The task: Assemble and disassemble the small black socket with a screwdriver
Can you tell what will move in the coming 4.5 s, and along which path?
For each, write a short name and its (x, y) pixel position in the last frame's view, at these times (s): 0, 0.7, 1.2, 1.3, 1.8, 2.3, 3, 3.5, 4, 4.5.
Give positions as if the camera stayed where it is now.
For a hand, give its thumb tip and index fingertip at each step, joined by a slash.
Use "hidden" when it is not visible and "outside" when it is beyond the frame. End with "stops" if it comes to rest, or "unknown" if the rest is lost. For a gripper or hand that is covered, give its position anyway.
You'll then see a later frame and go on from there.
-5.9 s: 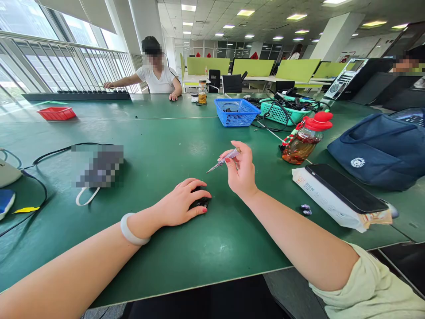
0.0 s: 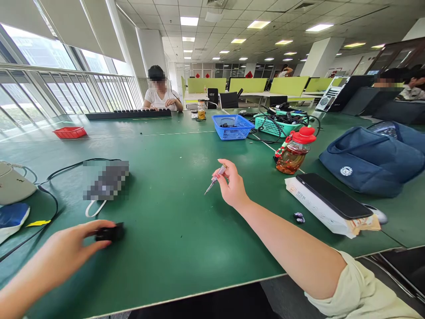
small black socket housing: (110, 233) (199, 194) stops
left hand: (105, 239)/(110, 227) (196, 198)/(202, 193) (200, 199)/(204, 189) (200, 199)/(203, 186) (200, 199)/(204, 192) stops
right hand: (218, 174)/(217, 162) (213, 181)/(207, 168) (213, 181)/(211, 166) (213, 181)/(212, 167) (217, 180)/(220, 168) (216, 180)/(217, 169) (221, 176)/(222, 164) (219, 173)/(223, 163) stops

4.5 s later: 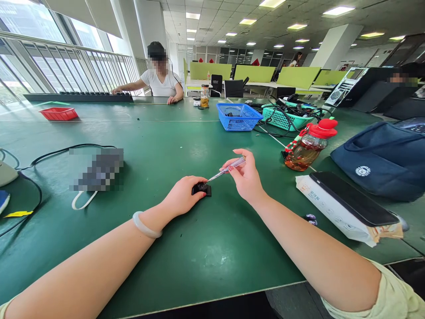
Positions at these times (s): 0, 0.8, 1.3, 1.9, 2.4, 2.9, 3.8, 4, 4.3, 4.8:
right hand: (227, 164)/(234, 154) (226, 162)/(234, 155) (223, 164)/(232, 157) (233, 162)/(239, 154) (226, 162)/(235, 156) (220, 173)/(230, 176) (221, 171)/(232, 162) (218, 178)/(228, 168) stops

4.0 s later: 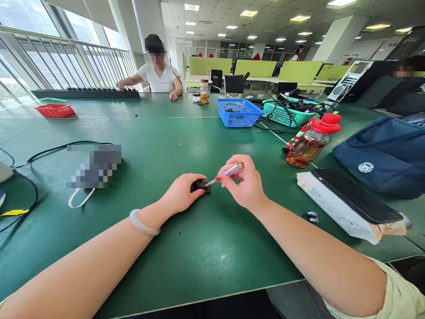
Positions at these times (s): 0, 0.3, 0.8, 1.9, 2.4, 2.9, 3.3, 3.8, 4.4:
right hand: (217, 175)/(227, 165) (220, 173)/(230, 163) (219, 174)/(229, 164) (234, 158)/(236, 158) (234, 159)/(238, 159) (233, 154)/(236, 157) (233, 151)/(235, 159) (228, 155)/(232, 161) (229, 159)/(230, 162)

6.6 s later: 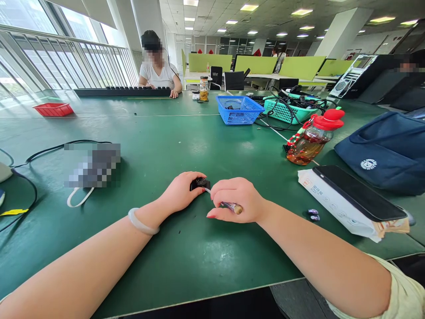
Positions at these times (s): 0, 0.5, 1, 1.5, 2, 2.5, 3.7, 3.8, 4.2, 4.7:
clear-handled screwdriver: (224, 203) (223, 209) (221, 206) (226, 182) (228, 170) (220, 172) (216, 173) (217, 173) (239, 160) (236, 161)
black socket insert with metal terminals: hidden hidden (202, 179) (208, 175) (226, 178) stops
left hand: (203, 188)/(206, 179) (201, 188)/(206, 179) (202, 187)/(205, 177) (204, 188)/(206, 175) (203, 191)/(205, 175) (202, 189)/(206, 179) (203, 187)/(207, 177) (202, 185)/(207, 177) (191, 176)/(199, 168) (205, 184)/(207, 173)
right hand: (207, 218)/(223, 212) (202, 221)/(222, 215) (202, 209)/(220, 212) (213, 179)/(219, 189) (225, 168)/(231, 157) (218, 173)/(219, 167) (213, 175)/(212, 171) (213, 175)/(211, 174) (236, 157)/(236, 158) (232, 156)/(234, 157)

